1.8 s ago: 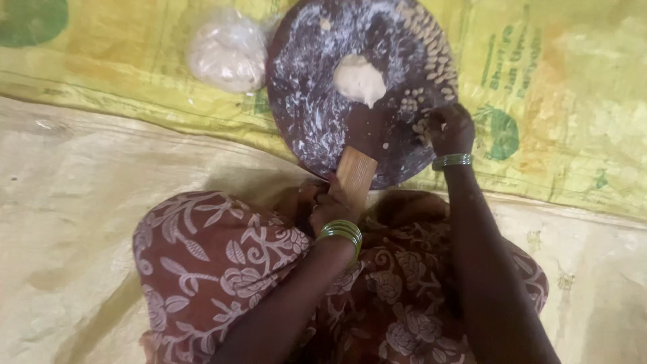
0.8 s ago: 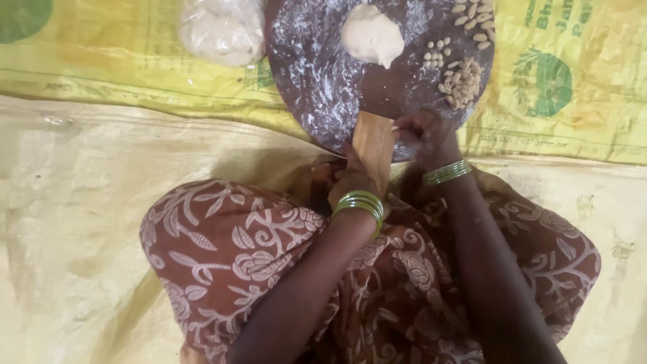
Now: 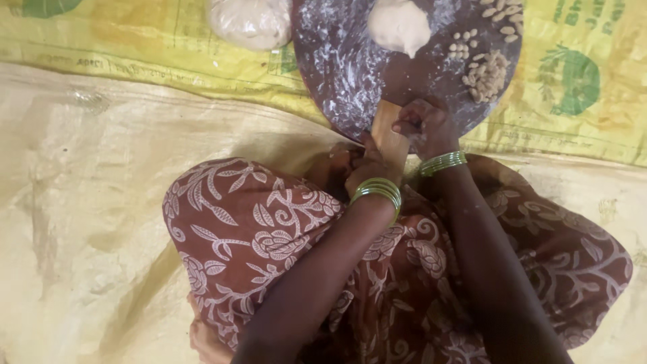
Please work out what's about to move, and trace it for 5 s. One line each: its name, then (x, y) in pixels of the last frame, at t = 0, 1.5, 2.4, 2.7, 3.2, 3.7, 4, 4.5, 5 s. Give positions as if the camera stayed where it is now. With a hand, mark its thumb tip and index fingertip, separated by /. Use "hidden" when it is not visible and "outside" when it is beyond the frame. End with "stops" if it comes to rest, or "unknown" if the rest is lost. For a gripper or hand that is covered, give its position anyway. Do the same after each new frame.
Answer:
ridged wooden paddle: (389, 135) (385, 146) (390, 145) (389, 149) (386, 142) (384, 140) (387, 141) stops
left hand: (388, 159)/(359, 133) (373, 172)/(353, 141) (383, 170)/(356, 139) (383, 171)/(358, 143) (377, 174)/(358, 137) (380, 165)/(357, 138) (388, 169)/(359, 137) (382, 176)/(361, 138) (383, 171)/(360, 134)
right hand: (396, 126)/(406, 119) (478, 70)/(474, 66) (485, 64)/(480, 62) (470, 52)/(471, 54) (408, 134)/(407, 127) (393, 145)/(396, 136) (392, 136)/(404, 122) (405, 110)/(411, 100) (402, 114)/(398, 104)

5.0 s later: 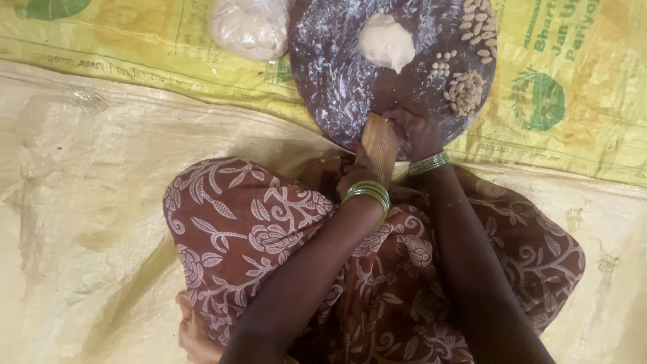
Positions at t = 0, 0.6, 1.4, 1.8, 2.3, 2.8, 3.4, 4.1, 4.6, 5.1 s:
left hand: (372, 175)/(350, 140) (377, 178)/(356, 147) (374, 170)/(359, 141) (375, 178)/(359, 141) (372, 175)/(355, 138) (376, 175)/(363, 175) (368, 168)/(350, 139) (376, 168)/(349, 138) (383, 177)/(347, 143) (374, 179)/(347, 143)
right hand: (390, 122)/(386, 113) (470, 64)/(460, 58) (451, 79)/(454, 73) (404, 140)/(408, 133) (370, 129)/(365, 120) (356, 134)/(356, 130) (395, 138)/(397, 134) (385, 141)/(394, 129) (393, 135)/(393, 129) (408, 119)/(402, 116)

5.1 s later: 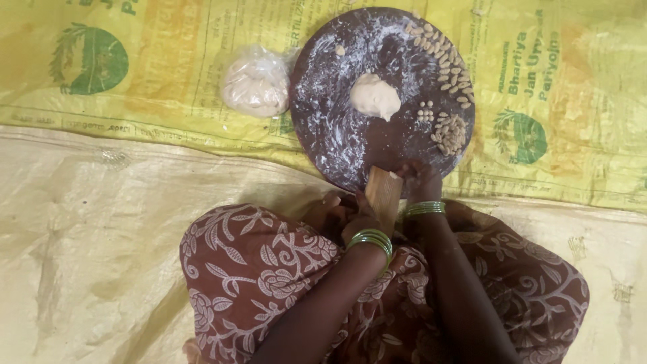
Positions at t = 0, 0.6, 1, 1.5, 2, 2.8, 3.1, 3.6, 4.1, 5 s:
right hand: (406, 166)/(400, 164) (444, 125)/(441, 122) (453, 112)/(445, 109) (446, 103)/(441, 106) (450, 104)/(438, 97) (396, 193)/(398, 188) (390, 196)/(395, 191) (395, 179)/(396, 177) (399, 167)/(398, 163) (445, 103)/(441, 99)

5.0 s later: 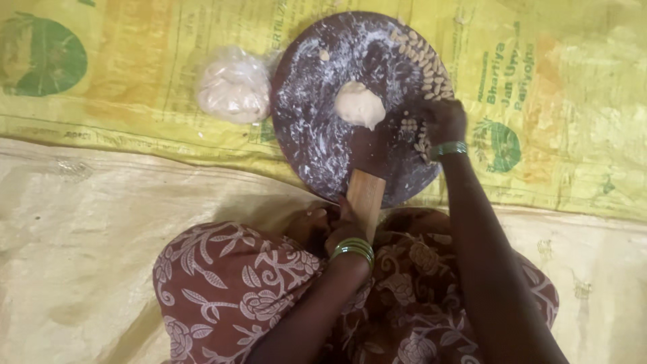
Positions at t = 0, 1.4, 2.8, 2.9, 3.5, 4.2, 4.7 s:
right hand: (425, 114)/(421, 110) (376, 185)/(378, 181) (438, 130)/(431, 126) (423, 134)/(419, 129) (453, 145)/(456, 139) (376, 205)/(375, 200) (376, 189)/(376, 181)

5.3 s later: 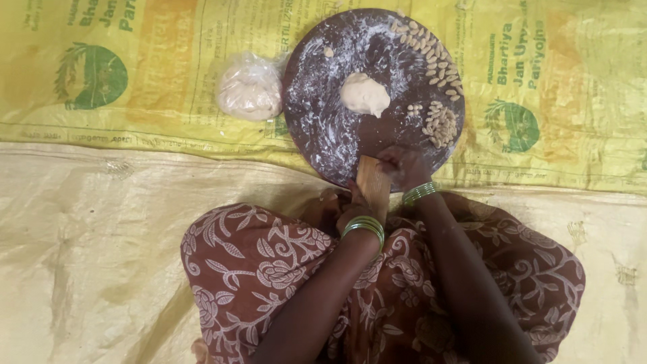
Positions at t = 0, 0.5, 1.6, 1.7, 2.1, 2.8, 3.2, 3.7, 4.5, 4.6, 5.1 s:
left hand: (370, 216)/(344, 182) (375, 213)/(358, 186) (369, 212)/(348, 181) (368, 211)/(348, 182) (372, 208)/(347, 179) (378, 208)/(351, 185) (374, 215)/(348, 183) (371, 215)/(345, 186) (367, 210)/(348, 181) (369, 208)/(350, 179) (372, 210)/(342, 177)
right hand: (383, 162)/(383, 156) (447, 116)/(447, 113) (384, 180)/(384, 178) (383, 182)/(382, 179) (377, 185)/(380, 181) (384, 167)/(388, 162) (385, 168)/(389, 162) (441, 114)/(442, 115) (401, 157)/(396, 149) (388, 178)/(386, 171) (378, 180)/(377, 178)

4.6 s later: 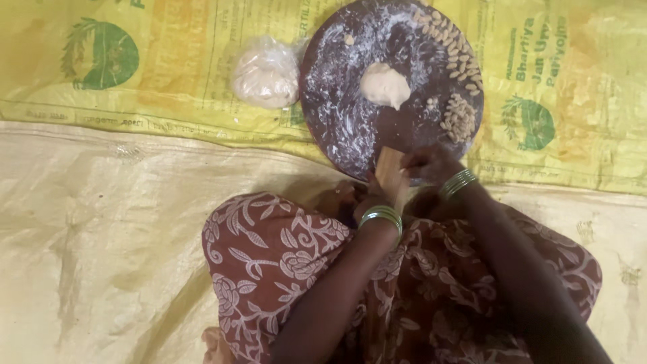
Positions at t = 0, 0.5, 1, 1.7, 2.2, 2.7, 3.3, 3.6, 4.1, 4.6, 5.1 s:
left hand: (385, 200)/(366, 171) (389, 202)/(360, 169) (395, 194)/(364, 172) (384, 205)/(360, 172) (386, 203)/(361, 177) (386, 205)/(361, 173) (389, 212)/(364, 175) (393, 202)/(363, 173) (403, 197)/(363, 172) (397, 203)/(361, 175) (393, 211)/(362, 178)
right hand: (407, 171)/(405, 164) (399, 173)/(397, 170) (400, 156)/(398, 146) (420, 136)/(420, 132) (438, 109)/(436, 98) (425, 148)/(424, 148) (401, 173)/(400, 171) (404, 172)/(403, 168) (396, 163)/(400, 154) (406, 151)/(405, 147) (416, 145)/(416, 144)

